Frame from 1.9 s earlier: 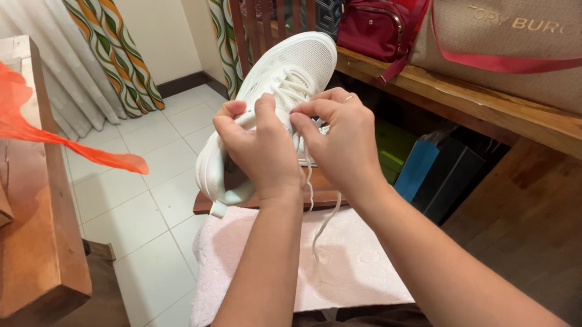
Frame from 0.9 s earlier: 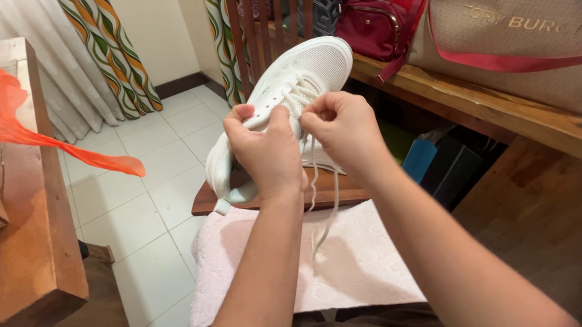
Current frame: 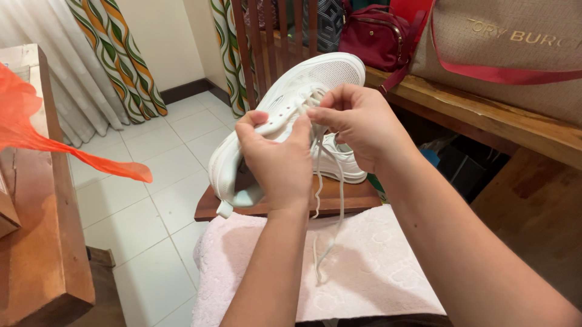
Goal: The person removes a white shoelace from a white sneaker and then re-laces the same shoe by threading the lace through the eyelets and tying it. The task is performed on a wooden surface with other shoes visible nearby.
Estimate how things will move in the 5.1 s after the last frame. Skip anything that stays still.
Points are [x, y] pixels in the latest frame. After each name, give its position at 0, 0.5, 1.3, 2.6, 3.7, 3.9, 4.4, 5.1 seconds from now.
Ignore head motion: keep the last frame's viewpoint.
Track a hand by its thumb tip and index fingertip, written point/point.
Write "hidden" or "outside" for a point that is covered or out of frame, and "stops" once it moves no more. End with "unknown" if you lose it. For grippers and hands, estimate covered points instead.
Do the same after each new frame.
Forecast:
white mesh sneaker: [282, 111] [278, 111] [283, 112] [270, 110] [280, 103] [282, 103] [292, 130] [296, 171]
white shoelace: [338, 191] [315, 205] [321, 198] [316, 221] [311, 197] [313, 199] [315, 208] [299, 201]
left hand: [302, 116]/[265, 113] [272, 105]/[237, 114] [281, 106]/[245, 115] [304, 111]/[265, 110] [275, 103]/[237, 107] [271, 101]/[235, 111] [278, 117]/[251, 116] [296, 159]/[280, 150]
right hand: [312, 113]/[322, 112] [301, 140]/[302, 130] [312, 140]/[309, 148] [307, 102]/[312, 100] [304, 142]/[304, 139] [304, 144]/[307, 146] [314, 150]/[313, 156] [354, 139]/[350, 150]

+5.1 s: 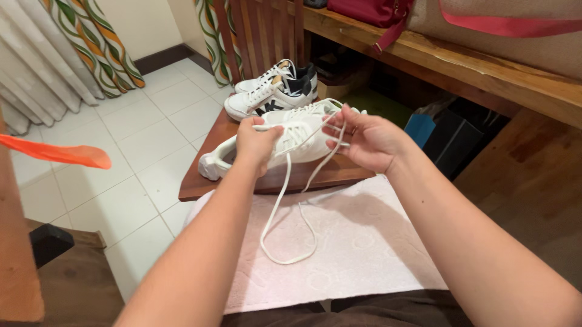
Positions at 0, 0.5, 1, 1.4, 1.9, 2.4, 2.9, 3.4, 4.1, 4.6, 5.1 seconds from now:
white mesh sneaker: [284, 143] [281, 159] [272, 155] [272, 155] [280, 157] [280, 157] [278, 160] [276, 160] [276, 160] [277, 160] [282, 159]
white shoelace: [287, 177] [285, 177] [314, 146] [315, 167] [282, 184] [294, 183] [283, 194] [283, 194] [284, 194] [288, 194] [289, 182]
left hand: [282, 130]/[264, 120] [275, 138]/[267, 123] [307, 156]/[310, 163] [300, 190]/[304, 191] [277, 137]/[278, 139] [346, 208]/[343, 201] [271, 146]/[273, 143] [272, 147]/[275, 145] [277, 146]/[270, 144] [280, 148]/[266, 146] [278, 155]/[267, 147]
right hand: [346, 104]/[342, 118] [352, 97]/[343, 89] [389, 62]/[390, 54] [404, 51]/[398, 51] [329, 111]/[328, 117] [398, 69]/[391, 69] [293, 141]/[294, 144] [286, 148]/[291, 151] [283, 146]/[286, 142] [279, 148]/[284, 145] [276, 76]/[276, 81]

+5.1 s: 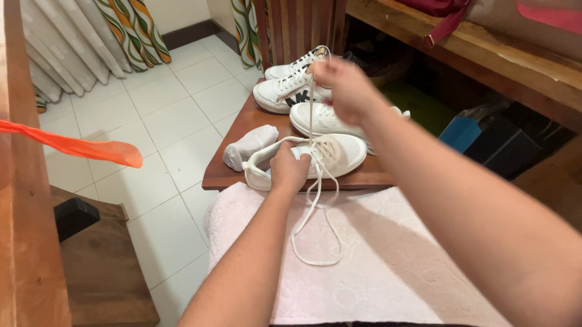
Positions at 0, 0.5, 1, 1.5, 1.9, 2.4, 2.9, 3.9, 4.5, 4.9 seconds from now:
white mesh sneaker: [311, 160] [310, 161] [301, 161] [301, 161] [308, 161] [310, 161] [305, 170] stops
white shoelace: [317, 186] [311, 175] [311, 183] [309, 186] [309, 188] [307, 188] [311, 178] [313, 149] [316, 156] [306, 216]
left hand: [307, 154]/[295, 145] [306, 120]/[308, 122] [287, 45]/[292, 53] [255, 70]/[256, 78] [296, 142]/[306, 128] [296, 131]/[294, 125] [317, 78]/[304, 86] [358, 19]/[350, 6] outside [441, 122]/[461, 91]
right hand: [316, 69]/[314, 74] [330, 52]/[327, 57] [308, 148]/[311, 152] [322, 154]/[318, 152] [327, 154]/[318, 151] [324, 155]/[319, 153] [323, 96]/[319, 84] outside outside outside

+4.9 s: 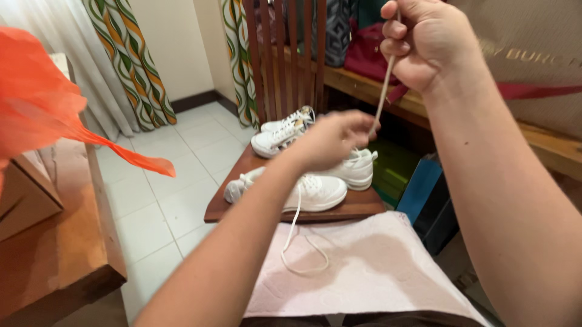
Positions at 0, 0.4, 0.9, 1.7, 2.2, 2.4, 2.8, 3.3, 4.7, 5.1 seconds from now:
white mesh sneaker: [302, 193] [302, 193] [304, 182] [300, 196] [298, 197] stops
white shoelace: [299, 200] [297, 205] [300, 212] [300, 224] [300, 225] [301, 225] [301, 226] [299, 224] [300, 219] [302, 216]
left hand: [370, 139]/[380, 125] [307, 169]/[314, 163] [298, 160]/[299, 158] [297, 172]/[297, 174] [298, 173]/[295, 175] [299, 172]/[297, 175] [297, 174]/[294, 177] [274, 155]/[271, 159] [292, 176]/[301, 175] [292, 174]/[300, 177]
right hand: outside [323, 132]/[322, 134] [308, 166]/[309, 167] [302, 177]/[310, 179] [302, 177]/[307, 180] [304, 176]/[308, 179] [304, 178]/[310, 174] [300, 183]/[305, 179] [302, 182]/[303, 185] [301, 184]/[304, 186]

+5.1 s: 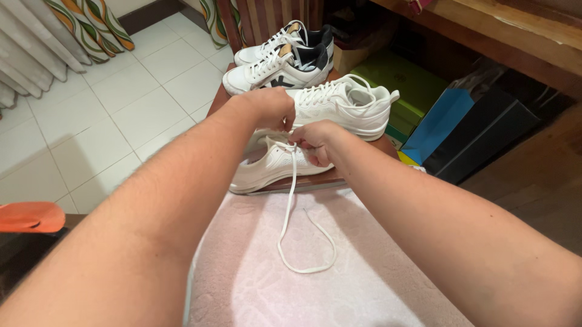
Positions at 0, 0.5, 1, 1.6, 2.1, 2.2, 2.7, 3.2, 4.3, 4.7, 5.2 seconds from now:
white mesh sneaker: [286, 162] [285, 161] [281, 158] [299, 172] [295, 170] [293, 168] [299, 170] [299, 170] [296, 171] [299, 170] [301, 170]
white shoelace: [293, 187] [291, 185] [288, 184] [314, 190] [312, 191] [312, 190] [313, 193] [312, 193] [313, 191] stops
left hand: [274, 129]/[286, 131] [273, 123]/[270, 115] [259, 103]/[255, 99] [269, 125]/[269, 127] [268, 128]/[272, 129] [268, 129]/[271, 131] [268, 131]/[268, 134] [268, 135]/[269, 139] [287, 127]/[284, 126] [270, 120]/[268, 121] [260, 124]/[251, 119]
right hand: [289, 137]/[293, 140] [288, 137]/[294, 142] [285, 135]/[290, 135] [307, 141]/[312, 142] [301, 126]/[295, 121] [304, 131]/[295, 120] [304, 141]/[306, 135] [308, 136]/[308, 135] [305, 142]/[304, 145] [301, 150]/[304, 153] [299, 149]/[302, 150]

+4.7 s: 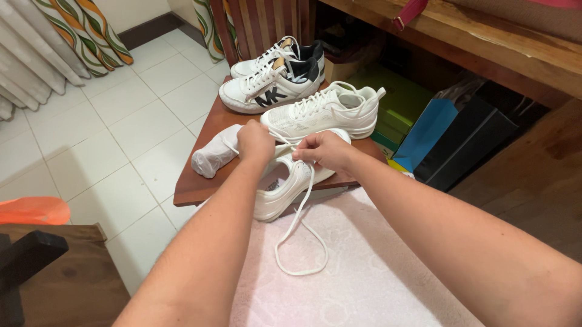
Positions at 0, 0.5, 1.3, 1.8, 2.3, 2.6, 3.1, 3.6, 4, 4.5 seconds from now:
white shoelace: [308, 191] [309, 191] [306, 195] [306, 196] [306, 196] [306, 196] [306, 196] [305, 199] [304, 199] [303, 204]
left hand: [265, 129]/[263, 130] [256, 132]/[247, 128] [284, 143]/[287, 145] [283, 146]/[288, 146] [282, 139]/[276, 137] [276, 138]/[272, 135] [288, 143]/[289, 141] [290, 141]/[289, 140] [287, 149]/[284, 151] [288, 137]/[275, 142]
right hand: [294, 156]/[297, 158] [292, 155]/[295, 156] [294, 157]/[296, 157] [301, 150]/[297, 154] [304, 147]/[301, 148] [306, 148]/[302, 147] [302, 153]/[297, 151] [298, 154]/[299, 152] [298, 153]/[299, 152] [297, 151]/[303, 155]

